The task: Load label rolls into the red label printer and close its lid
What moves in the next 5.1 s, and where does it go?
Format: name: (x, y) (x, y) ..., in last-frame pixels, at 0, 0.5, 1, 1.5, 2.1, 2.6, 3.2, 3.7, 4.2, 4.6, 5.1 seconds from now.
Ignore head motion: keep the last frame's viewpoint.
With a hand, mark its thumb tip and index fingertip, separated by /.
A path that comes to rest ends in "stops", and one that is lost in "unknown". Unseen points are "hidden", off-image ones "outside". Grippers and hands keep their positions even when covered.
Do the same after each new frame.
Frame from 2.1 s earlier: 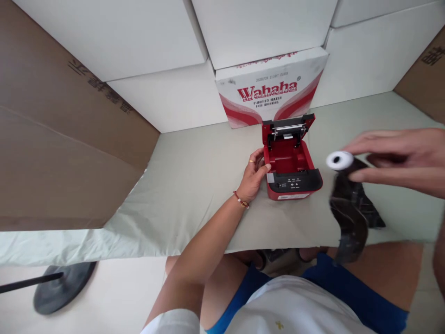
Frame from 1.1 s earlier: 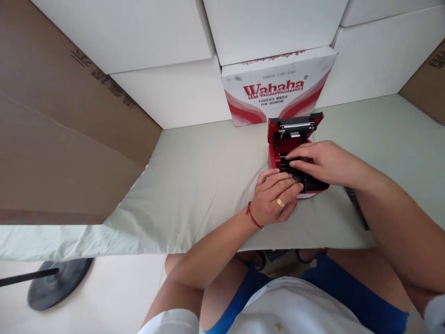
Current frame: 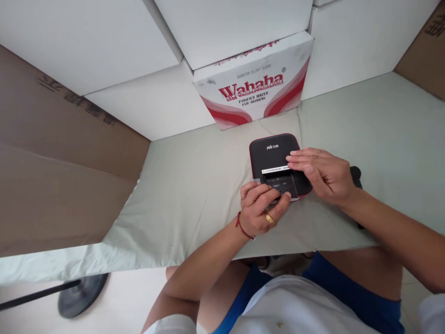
red label printer with black lid: (277, 167) (287, 163) (287, 161) (283, 164) (279, 165) (274, 170) stops
black label roll with white core: (275, 166) (275, 166) (275, 166) (275, 166) (275, 166) (270, 165) (320, 191) (315, 212) stops
black label roll with white core: (355, 178) (355, 178) (355, 178) (355, 178) (355, 178) (355, 178) (355, 178) (348, 185) (316, 184) (272, 169) (271, 168)
left hand: (283, 199)/(295, 201) (247, 174)/(249, 158) (258, 185)/(237, 144) (260, 183)/(247, 147) (257, 171)/(253, 152) (258, 171)/(254, 152) (248, 165)/(247, 154) (253, 179)/(253, 180) (247, 182)/(253, 176) (278, 207)/(281, 193) (284, 202)/(295, 189)
right hand: (306, 167)/(286, 169) (303, 179)/(284, 171) (296, 207)/(283, 196) (295, 205)/(285, 199) (282, 158)/(278, 168) (278, 163)/(273, 157) (320, 182)/(321, 176) (348, 175)/(339, 171) (329, 171)/(323, 158) (283, 158)/(277, 152) (272, 163)/(270, 161)

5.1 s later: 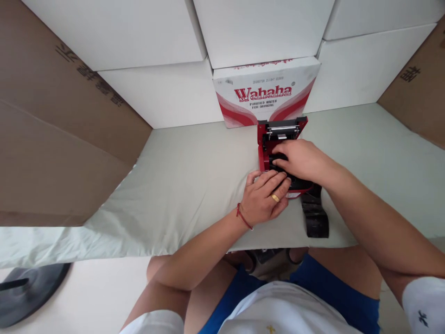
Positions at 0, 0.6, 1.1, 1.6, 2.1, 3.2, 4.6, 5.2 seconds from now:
black label roll with white core: (314, 204) (314, 204) (314, 204) (314, 204) (314, 204) (314, 204) hidden (277, 162)
black label roll with white core: (278, 163) (280, 162) hidden hidden hidden (278, 165) (358, 183) (358, 183)
left hand: (286, 196)/(297, 183) (294, 196)/(305, 184) (292, 197)/(303, 188) (283, 198)/(287, 179) (268, 176)/(253, 137) (265, 164)/(259, 148) (264, 164)/(259, 150) (284, 196)/(282, 176)
right hand: (277, 160)/(274, 159) (307, 119)/(295, 117) (307, 166)/(289, 165) (305, 193)/(291, 180) (309, 196)/(292, 186) (279, 161)/(279, 164) unknown

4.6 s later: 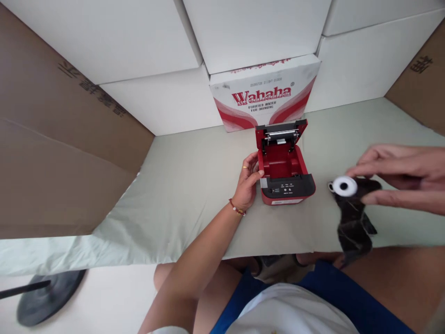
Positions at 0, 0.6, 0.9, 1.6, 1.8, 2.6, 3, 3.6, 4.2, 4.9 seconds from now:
black label roll with white core: hidden (275, 168) (274, 167) (282, 174) hidden hidden hidden hidden (275, 165) (331, 179)
left hand: (263, 171)/(258, 155) (284, 205)/(281, 184) (285, 201)/(290, 191) (282, 201)/(294, 194) (283, 201)/(294, 195) (262, 181)/(257, 162) (265, 187)/(256, 152) (264, 183)/(252, 149) (262, 170)/(252, 149) (262, 169)/(256, 155)

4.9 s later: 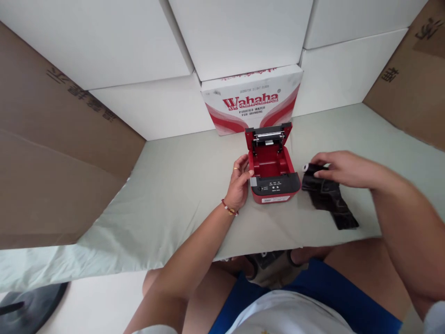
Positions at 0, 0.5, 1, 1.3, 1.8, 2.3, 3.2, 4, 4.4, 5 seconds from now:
black label roll with white core: (316, 176) (309, 213) stops
black label roll with white core: (341, 212) (331, 188) (284, 172) (266, 169) stops
left hand: (254, 169)/(247, 156) (252, 169)/(248, 158) (240, 169)/(242, 161) (269, 199)/(271, 183) (275, 200)/(287, 192) (276, 200)/(291, 192) (251, 177)/(241, 151) (257, 179)/(242, 149) (257, 179)/(241, 150) (251, 167)/(246, 156)
right hand: (315, 172)/(311, 167) (324, 188)/(315, 183) (281, 170)/(272, 164) (269, 165)/(265, 164) (297, 118)/(290, 119) (299, 160)/(282, 157) (297, 178)/(283, 163) (291, 195)/(282, 195) (289, 194)/(280, 197) (275, 166)/(271, 164)

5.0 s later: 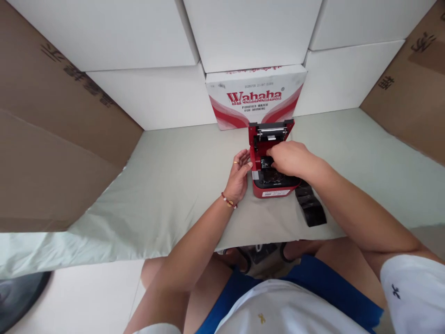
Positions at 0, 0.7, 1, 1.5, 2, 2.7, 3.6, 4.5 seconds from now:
black label roll with white core: (310, 202) (310, 202) (310, 202) (310, 202) (326, 190) (266, 160) (271, 163) (271, 163)
black label roll with white core: (268, 163) (318, 165) (332, 182) (320, 172) (336, 175) stops
left hand: (252, 162)/(246, 151) (252, 160)/(249, 151) (252, 161)/(250, 152) (252, 160)/(250, 153) (252, 160)/(250, 154) (272, 195)/(274, 182) (270, 193)/(281, 185) (244, 171)/(251, 155)
right hand: (275, 161)/(270, 160) (316, 159)/(316, 153) (322, 172)/(319, 168) (317, 173)/(313, 173) (329, 189)/(315, 181) (273, 159)/(267, 154) (294, 131)/(282, 129) (297, 169)/(284, 168)

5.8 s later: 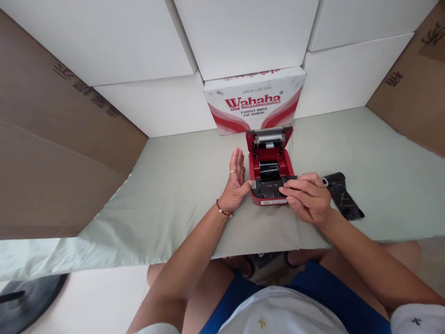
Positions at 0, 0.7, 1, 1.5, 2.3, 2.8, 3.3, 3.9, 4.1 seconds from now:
black label roll with white core: (270, 171) (267, 169) (266, 167) (268, 163) (304, 223) stops
black label roll with white core: (338, 188) (338, 188) (338, 188) (338, 188) (338, 188) (327, 195) (288, 211) (256, 169) (255, 167)
left hand: (255, 181)/(237, 149) (254, 170)/(249, 153) (254, 170)/(250, 155) (254, 171)/(251, 156) (254, 170)/(251, 155) (254, 170)/(251, 156) (242, 168)/(240, 158) (273, 201)/(278, 187) (277, 203)/(284, 192)
right hand: (288, 196)/(277, 193) (273, 167)/(271, 164) (273, 166)/(270, 161) (271, 162)/(267, 154) (331, 173)/(325, 169) (332, 183)/(326, 182) (319, 199)/(304, 186) (271, 166)/(266, 163) (270, 163)/(266, 161)

